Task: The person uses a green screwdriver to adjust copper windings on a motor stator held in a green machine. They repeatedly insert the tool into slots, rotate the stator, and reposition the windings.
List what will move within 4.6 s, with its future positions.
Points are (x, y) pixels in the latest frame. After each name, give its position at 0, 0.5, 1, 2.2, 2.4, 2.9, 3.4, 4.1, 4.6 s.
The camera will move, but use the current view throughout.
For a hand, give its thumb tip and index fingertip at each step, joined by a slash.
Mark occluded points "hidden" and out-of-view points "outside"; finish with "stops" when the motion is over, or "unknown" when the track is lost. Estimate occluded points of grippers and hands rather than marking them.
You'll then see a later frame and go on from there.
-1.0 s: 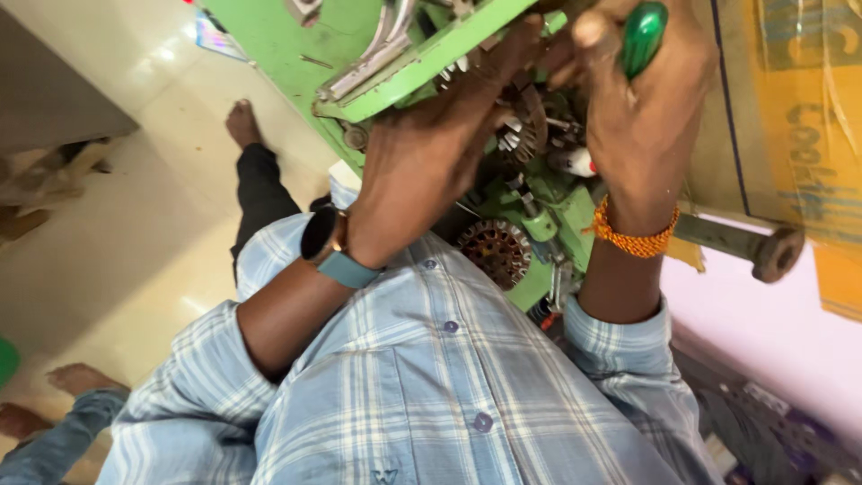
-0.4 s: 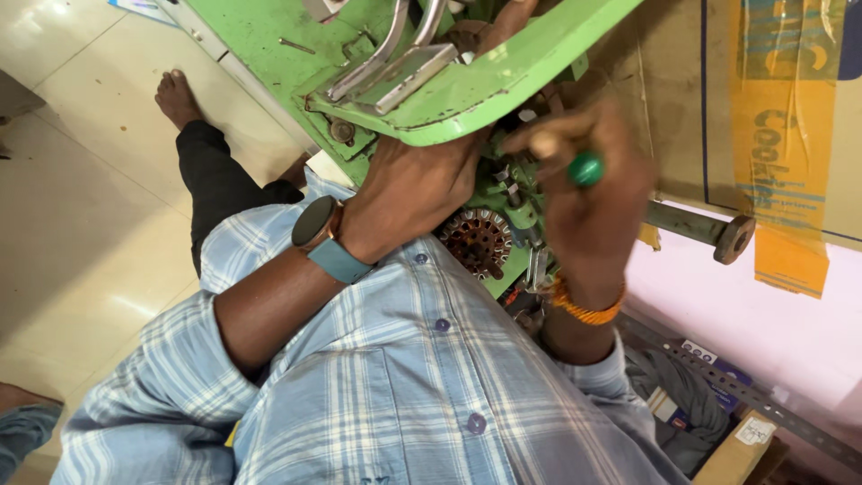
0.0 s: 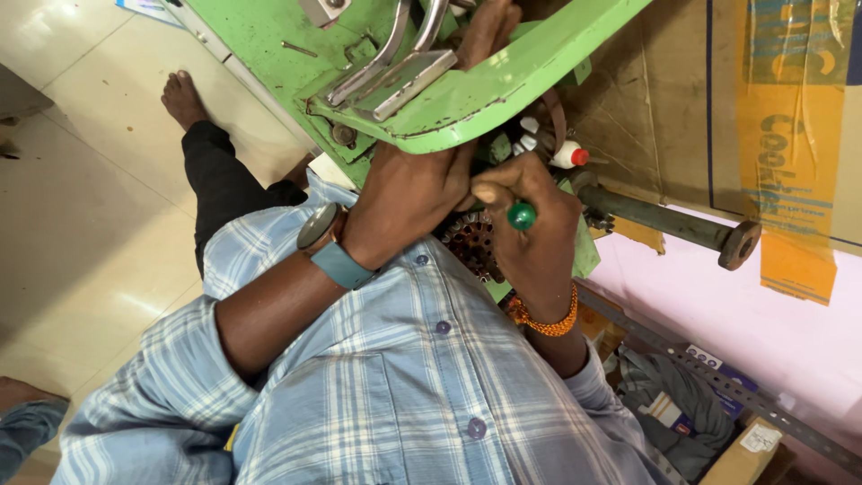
green-handled screwdriver: (520, 216) (547, 219) (555, 227) (686, 132) (665, 153) (647, 277) (624, 237) (748, 188) (734, 150)
left hand: (479, 135)/(482, 73) (472, 114)/(492, 41) (501, 125)/(500, 85) (535, 128)/(522, 47) (536, 134)/(515, 46) (517, 132)/(499, 56) (505, 147)/(477, 103) (512, 138)/(505, 62) (495, 135)/(490, 70)
right hand: (478, 179)/(486, 184) (504, 185)/(502, 187) (518, 199)/(511, 196) (649, 79)/(641, 95) (639, 115)/(633, 131) (594, 235)/(595, 249) (576, 207)/(559, 220) (714, 153)/(685, 168) (700, 131)/(673, 148)

